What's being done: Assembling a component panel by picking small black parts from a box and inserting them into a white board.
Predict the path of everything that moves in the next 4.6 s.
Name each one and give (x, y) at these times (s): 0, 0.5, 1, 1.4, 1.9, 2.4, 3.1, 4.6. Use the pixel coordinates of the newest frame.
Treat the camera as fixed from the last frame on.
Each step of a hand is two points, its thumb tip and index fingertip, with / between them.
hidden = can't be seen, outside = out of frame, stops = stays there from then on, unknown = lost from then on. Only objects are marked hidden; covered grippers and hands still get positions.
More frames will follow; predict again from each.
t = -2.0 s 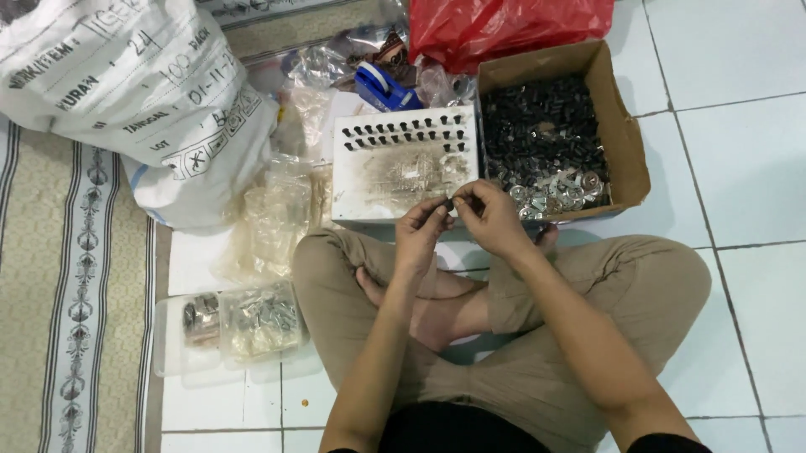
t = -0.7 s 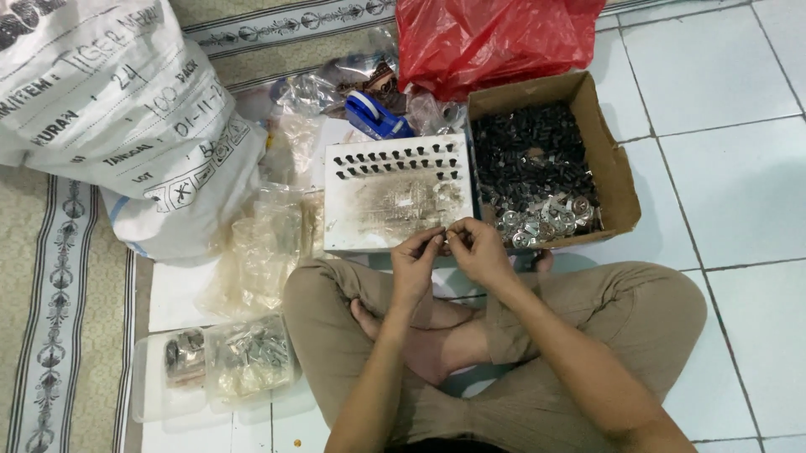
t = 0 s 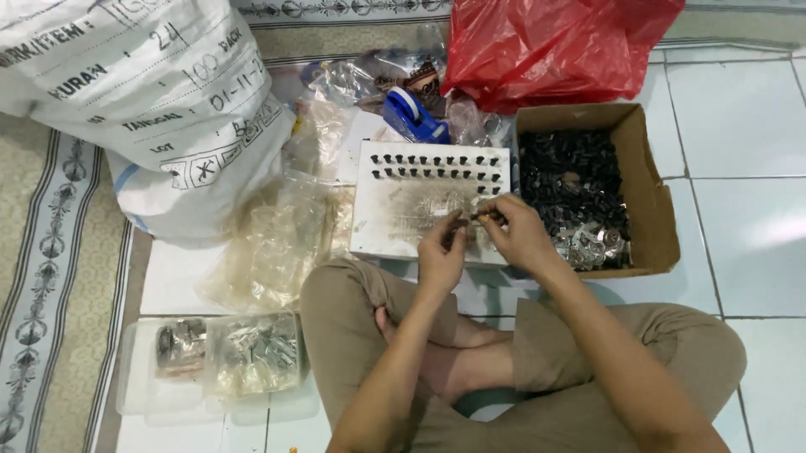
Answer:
small black plastic part: (471, 216) (460, 182) (460, 184) (453, 201) stops
left hand: (463, 229)/(463, 212) (462, 218)/(450, 190) (462, 219)/(453, 190) (471, 211)/(471, 195) (554, 209)/(550, 199) (581, 187)/(585, 170) (567, 188)/(571, 176) (549, 206)/(542, 201)
right hand: (488, 222)/(482, 214) (462, 187)/(462, 184) (463, 194)/(462, 185) (520, 180)/(522, 165) (593, 243)/(593, 238) (598, 224)/(594, 225) (586, 224)/(588, 228) (584, 200)/(585, 206)

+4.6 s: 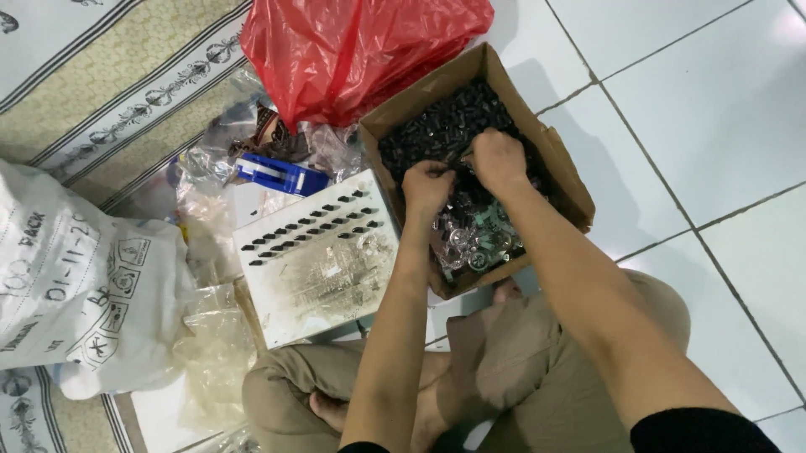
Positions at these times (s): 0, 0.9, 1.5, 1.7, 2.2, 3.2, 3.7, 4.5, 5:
small black plastic part: (448, 169) (385, 238) (341, 299) (342, 298) (342, 297) (315, 278) (304, 254) (309, 252) (317, 254)
left hand: (448, 174)/(442, 169) (383, 244)/(384, 231) (341, 304)/(344, 292) (341, 303)/(344, 291) (343, 300)/(344, 289) (315, 300)/(304, 272) (333, 296)/(308, 261) (339, 294)/(313, 257) (359, 317)/(326, 287)
right hand: (478, 154)/(482, 159) (438, 187)/(437, 186) (349, 308)/(342, 305) (349, 307)/(344, 306) (348, 306)/(346, 306) (324, 280)/(316, 273) (311, 255)/(309, 252) (319, 257)/(307, 247) (455, 227)/(462, 207)

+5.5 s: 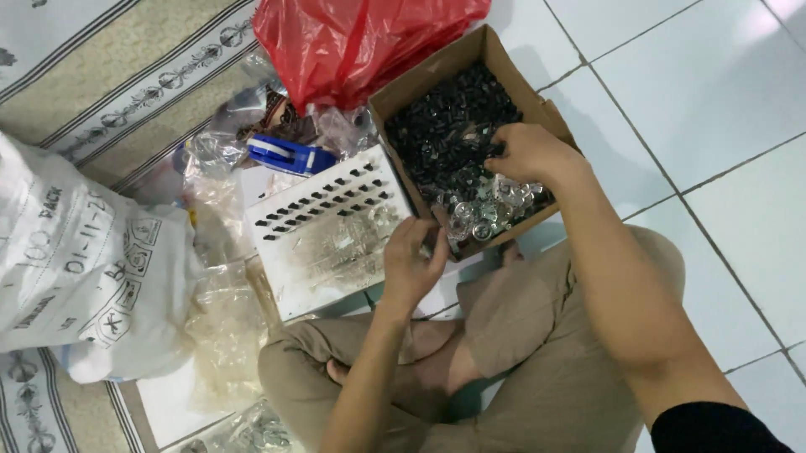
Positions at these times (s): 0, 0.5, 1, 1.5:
small black plastic part: hidden hidden (441, 156) (417, 133)
left hand: (444, 229)/(441, 236) (424, 143)/(428, 141) (441, 160)/(443, 156) (421, 134)/(422, 133)

